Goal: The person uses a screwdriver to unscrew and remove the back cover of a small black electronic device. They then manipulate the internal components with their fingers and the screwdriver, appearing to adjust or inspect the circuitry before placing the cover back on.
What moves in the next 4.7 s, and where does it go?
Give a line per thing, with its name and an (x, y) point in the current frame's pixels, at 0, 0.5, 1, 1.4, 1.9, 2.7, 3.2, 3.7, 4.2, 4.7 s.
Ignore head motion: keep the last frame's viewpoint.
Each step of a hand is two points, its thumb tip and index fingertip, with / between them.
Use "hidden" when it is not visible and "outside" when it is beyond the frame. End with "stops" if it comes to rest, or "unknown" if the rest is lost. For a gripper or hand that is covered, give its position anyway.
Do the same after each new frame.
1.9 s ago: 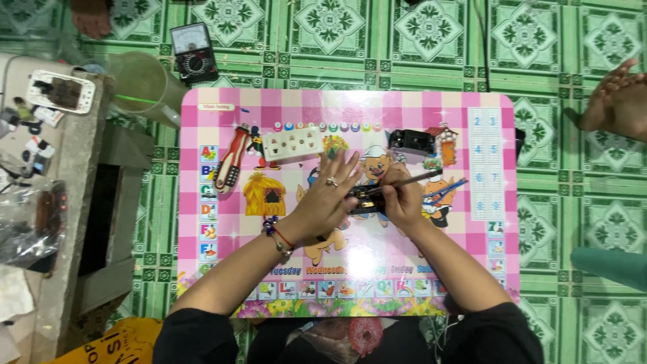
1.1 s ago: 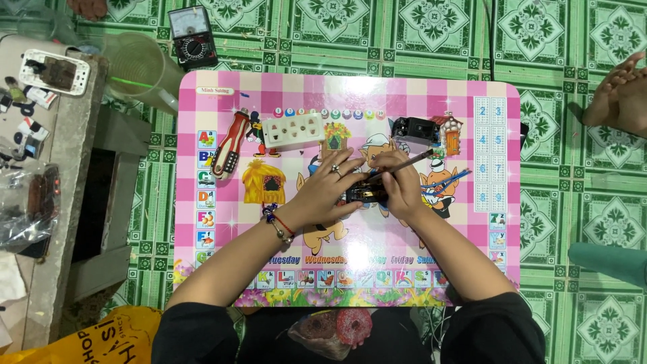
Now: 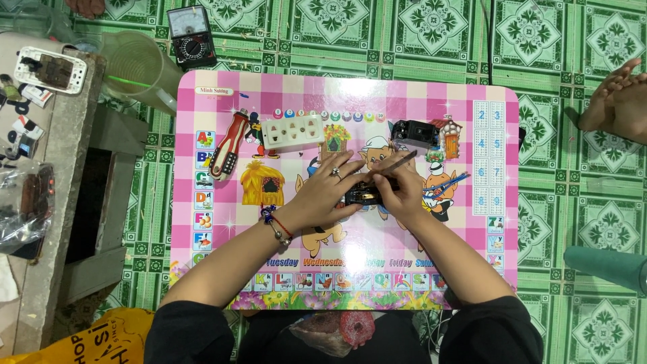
black socket base with brass contacts: (366, 191) (368, 191) (367, 190) (371, 189) (377, 184) stops
thin metal tweezer-like tool: (388, 168) (394, 166) (388, 170) (412, 163) (407, 156) (404, 156) (397, 160) (392, 162) (394, 163) (397, 162)
white socket cover: (293, 129) (293, 129) (293, 129) (293, 129) (311, 127) (306, 120) stops
left hand: (361, 207)/(368, 177) (361, 207)/(367, 176) (361, 207)/(367, 176) (361, 205)/(366, 175) (317, 155)/(317, 145) (316, 154)/(314, 151) (318, 159)/(315, 156) (331, 164)/(330, 162) (341, 172)/(341, 168) (342, 171)/(343, 169)
right hand: (377, 172)/(372, 169) (373, 171)/(379, 170) (376, 171)/(378, 175) (395, 168)/(392, 165) (407, 150)/(400, 154) (411, 150)/(404, 153) (402, 156)/(395, 157) (398, 158)/(393, 161) (408, 156)/(401, 160) (407, 154)/(397, 160)

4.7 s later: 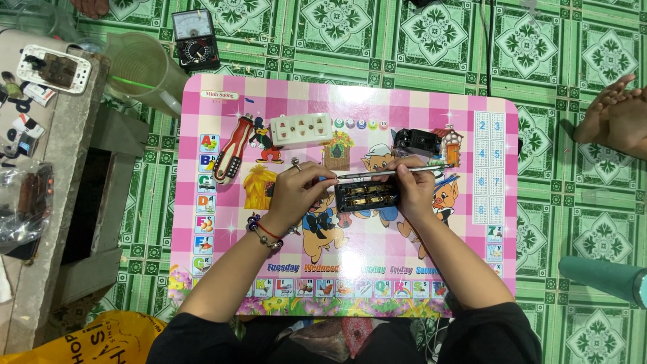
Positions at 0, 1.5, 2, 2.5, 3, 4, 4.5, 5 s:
thin metal tweezer-like tool: (389, 172) (393, 170) (406, 189) (399, 190) (387, 185) (383, 184) (389, 176) (397, 176)
left hand: (335, 180)/(336, 178) (335, 181)/(339, 179) (348, 211)/(357, 177) (347, 208)/(352, 184) (348, 209)/(352, 185) (348, 206)/(353, 191) (358, 206)/(359, 194) (352, 209)/(352, 195)
right hand: (399, 164)/(389, 170) (379, 174)/(378, 166) (379, 193)/(375, 193) (366, 195)/(368, 191) (359, 191)/(359, 182) (356, 192)/(363, 184) (360, 188)/(369, 183) (367, 187)/(376, 183)

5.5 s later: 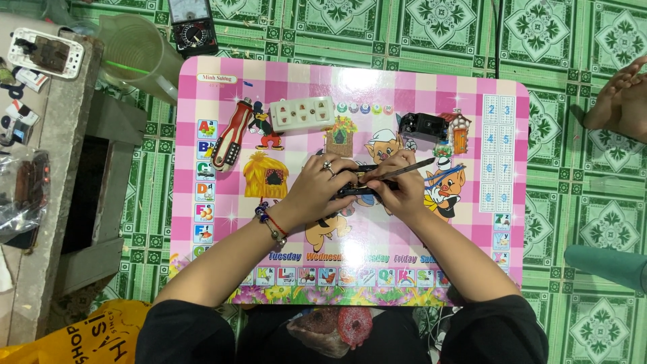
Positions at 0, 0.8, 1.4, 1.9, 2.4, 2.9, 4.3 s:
thin metal tweezer-like tool: (398, 172) (395, 174) (398, 176) (390, 180) (389, 183) (405, 182) (388, 180)
right hand: (366, 181)/(373, 175) (367, 182)/(369, 175) (379, 183)/(368, 163) (374, 184)/(369, 170) (365, 186)/(370, 181) (382, 187)/(385, 183) (368, 183)/(358, 176)

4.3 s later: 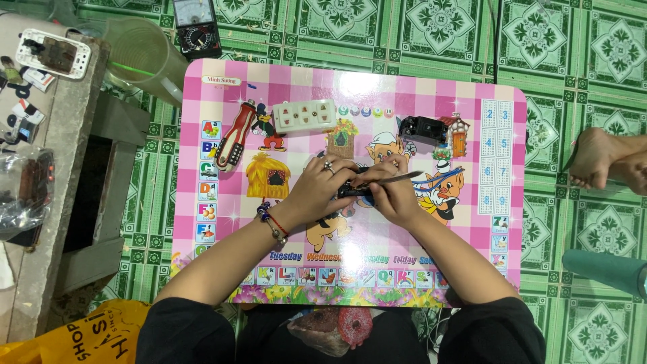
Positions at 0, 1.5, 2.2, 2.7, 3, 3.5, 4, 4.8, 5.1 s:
black socket base with brass contacts: (361, 184) (360, 185) (361, 184) (378, 193) (386, 198) (384, 200) (392, 199) (388, 188) (384, 186)
thin metal tweezer-like tool: (389, 180) (387, 174) (366, 178) (383, 172) (389, 174) (400, 178) (412, 182) hidden hidden
left hand: (353, 196)/(354, 180) (353, 196)/(356, 174) (363, 205)/(360, 162) (382, 169)/(402, 163) (403, 180)/(429, 166) (410, 169)/(399, 165) (404, 188)/(417, 169) (396, 169)/(395, 160) (384, 158)/(392, 148)
right hand: (370, 183)/(359, 176) (359, 183)/(355, 173) (354, 185)/(357, 185) (364, 188)/(367, 185) (368, 188)/(370, 187) (371, 183)/(370, 181) (375, 186)/(377, 190) (404, 164)/(390, 158) (372, 171)/(376, 159)

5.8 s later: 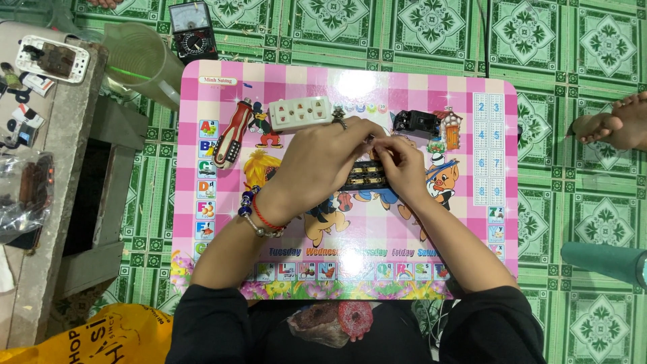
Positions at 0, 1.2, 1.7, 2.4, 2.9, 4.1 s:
black socket base with brass contacts: (366, 176) (368, 178) (380, 180) (384, 180) (391, 174) (388, 172)
left hand: (364, 144)/(380, 138) (375, 152)/(382, 140) (386, 159)/(374, 158) (379, 171)/(392, 155) (375, 167)/(376, 155) (380, 157)/(377, 150)
right hand: (378, 149)/(374, 144) (378, 151)/(373, 150) (378, 150)/(373, 154) (357, 175)/(366, 176) (355, 168)/(364, 173) (354, 168)/(359, 168)

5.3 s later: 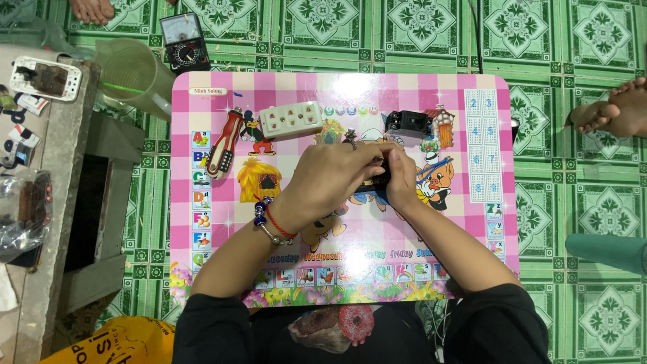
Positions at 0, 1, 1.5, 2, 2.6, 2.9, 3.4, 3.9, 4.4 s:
left hand: (375, 169)/(382, 155) (371, 163)/(372, 155) (373, 162)/(385, 148) (382, 180)/(397, 175) (386, 180)/(394, 171) (385, 182)/(398, 169) (389, 182)/(396, 165) (396, 173)/(388, 163) (395, 172)/(392, 158)
right hand: (394, 148)/(367, 156) (364, 157)/(367, 162) (393, 146)/(381, 142) (393, 158)/(384, 148) (392, 157)/(382, 149) (392, 157)/(382, 148) (393, 160)/(382, 150) stops

